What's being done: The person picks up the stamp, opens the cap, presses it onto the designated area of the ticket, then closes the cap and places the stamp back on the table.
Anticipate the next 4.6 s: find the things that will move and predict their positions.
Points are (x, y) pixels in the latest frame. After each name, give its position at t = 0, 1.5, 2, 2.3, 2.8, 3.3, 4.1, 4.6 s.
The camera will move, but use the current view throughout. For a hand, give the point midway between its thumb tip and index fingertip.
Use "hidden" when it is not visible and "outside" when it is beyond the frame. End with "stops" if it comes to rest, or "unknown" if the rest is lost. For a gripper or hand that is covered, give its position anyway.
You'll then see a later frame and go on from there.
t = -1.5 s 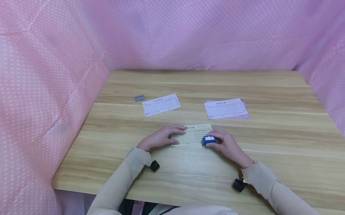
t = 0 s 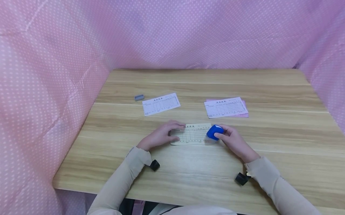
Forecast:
yellow ticket: (191, 134) (191, 133) (191, 134) (190, 135) (191, 133) (190, 129) stops
left hand: (182, 135) (174, 130) (174, 131) (174, 130) (172, 130) (171, 127) stops

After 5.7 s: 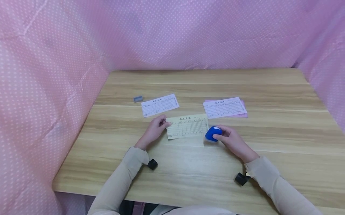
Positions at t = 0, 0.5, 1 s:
yellow ticket: (187, 126) (190, 115) (197, 108)
left hand: (167, 124) (169, 117) (176, 110)

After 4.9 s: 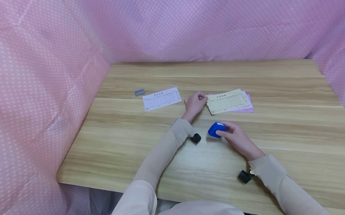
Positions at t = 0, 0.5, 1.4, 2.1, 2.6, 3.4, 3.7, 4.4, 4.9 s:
left hand: (206, 97) (205, 96) (194, 92) (172, 92) (160, 94) (146, 97) (143, 100) stops

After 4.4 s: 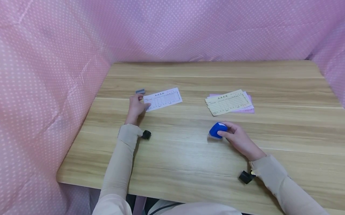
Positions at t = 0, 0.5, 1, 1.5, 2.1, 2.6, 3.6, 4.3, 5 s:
white ticket: (163, 99) (163, 100) (164, 100) (164, 100) (165, 98) (175, 104) (189, 121) (188, 127) (189, 132)
left hand: (144, 100) (145, 101) (145, 100) (144, 98) (144, 97) (153, 102) (169, 115) (169, 119) (177, 123)

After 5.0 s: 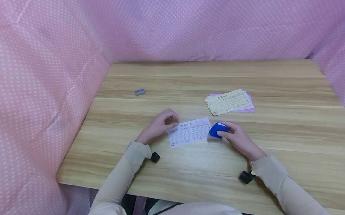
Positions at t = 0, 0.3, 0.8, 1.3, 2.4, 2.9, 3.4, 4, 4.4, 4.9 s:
blue stamp: (218, 130) (217, 130) (217, 131) (217, 130) (212, 135) stops
left hand: (177, 124) (182, 132) (183, 137) (182, 136) (185, 137) unknown
right hand: (216, 128) (216, 128) (216, 128) (215, 128) (208, 136) stops

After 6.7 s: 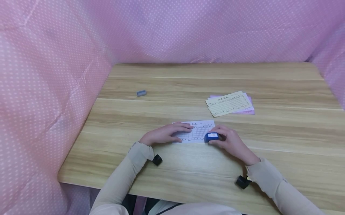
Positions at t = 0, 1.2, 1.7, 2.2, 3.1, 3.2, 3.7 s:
blue stamp: (211, 137) (216, 131) stops
left hand: (186, 137) (186, 132) (181, 126) (176, 125) (174, 127) stops
right hand: (208, 139) (214, 129) stops

